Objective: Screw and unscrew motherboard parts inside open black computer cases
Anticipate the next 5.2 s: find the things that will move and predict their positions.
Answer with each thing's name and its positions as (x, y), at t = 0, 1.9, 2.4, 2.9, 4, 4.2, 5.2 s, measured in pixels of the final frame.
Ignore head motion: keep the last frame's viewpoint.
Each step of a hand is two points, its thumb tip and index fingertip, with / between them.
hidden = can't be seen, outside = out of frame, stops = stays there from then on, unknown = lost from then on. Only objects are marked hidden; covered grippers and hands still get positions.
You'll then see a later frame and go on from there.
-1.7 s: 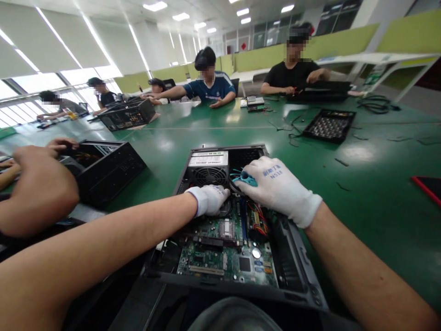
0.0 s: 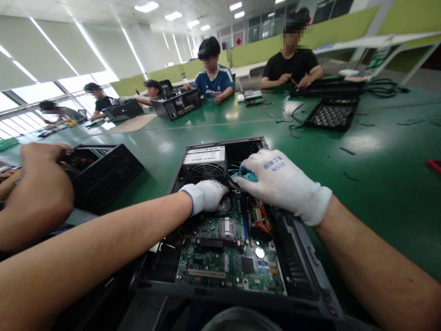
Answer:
black computer case with green motherboard: (231, 230) (194, 210) (118, 193) (90, 177) stops
CPU cooler with teal fan blades: (245, 177) (52, 166) stops
left hand: (223, 207)/(226, 196) (137, 229)/(147, 222) (169, 251)/(175, 247) (177, 250)/(195, 237) (258, 201)/(256, 201) stops
right hand: (236, 178)/(245, 172) (248, 193)/(248, 164) (149, 168)/(171, 155) (197, 196)/(207, 177) (258, 191)/(259, 180) stops

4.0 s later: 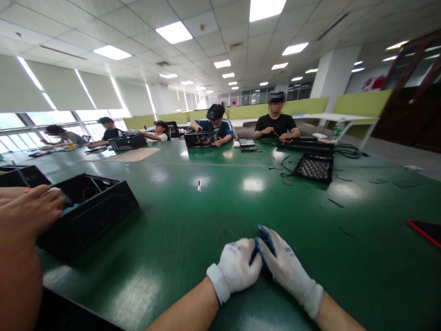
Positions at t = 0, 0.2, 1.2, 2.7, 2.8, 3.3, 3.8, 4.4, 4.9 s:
small metal slot bracket: (199, 186) (199, 186) (199, 186) (199, 186) (199, 186) (199, 186) (199, 196) (201, 199) (205, 202)
left hand: (260, 254)/(257, 254) (259, 253)/(256, 254) (261, 256)/(258, 254) (261, 258)/(255, 257) (261, 258)/(255, 257) (251, 247)/(246, 244) (201, 203)/(195, 203) (202, 206)/(195, 206) (203, 209)/(197, 210)

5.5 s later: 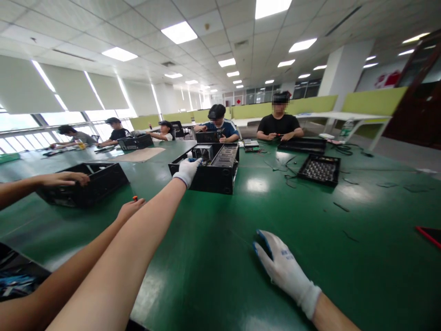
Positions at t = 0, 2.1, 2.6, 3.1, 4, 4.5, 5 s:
black computer case with blue motherboard: (205, 167) (239, 279) (243, 288) (246, 297) stops
black CPU cooler fan: hidden (193, 242) (193, 242) (200, 244) (245, 245) (241, 247) (241, 247)
left hand: (203, 159)/(199, 162) outside unknown

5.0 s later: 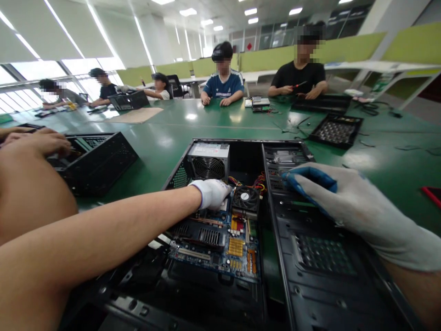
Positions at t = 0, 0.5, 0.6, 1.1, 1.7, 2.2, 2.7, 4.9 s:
black computer case with blue motherboard: (247, 237) (247, 237) (247, 237) (247, 237) (247, 237) (247, 237) (247, 237) (222, 210)
left hand: (223, 208)/(226, 197) (222, 203)/(226, 196) (222, 203)/(226, 196) (220, 203)/(226, 195) (225, 208)/(225, 199) (226, 208)/(225, 200) (225, 208)/(225, 199) (114, 156)/(119, 164)
right hand: (290, 179)/(290, 184) (278, 182)/(282, 186) (277, 183)/(282, 186) (276, 185)/(279, 186) (277, 187)/(277, 184) (276, 187)/(278, 186) (277, 187)/(278, 186) (317, 215)/(305, 194)

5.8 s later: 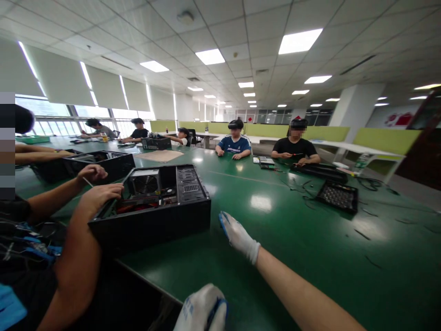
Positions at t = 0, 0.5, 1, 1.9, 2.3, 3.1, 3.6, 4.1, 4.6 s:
left hand: (221, 310)/(227, 297) (255, 288)/(254, 286) (294, 255)/(285, 262) (292, 260)/(286, 265) stops
right hand: (221, 222)/(219, 216) (282, 263)/(275, 248) (295, 268)/(288, 252) (295, 270)/(289, 252) (296, 271)/(288, 255) (296, 264)/(289, 250) (295, 260)/(288, 248) (294, 265)/(289, 250) (295, 260)/(288, 250)

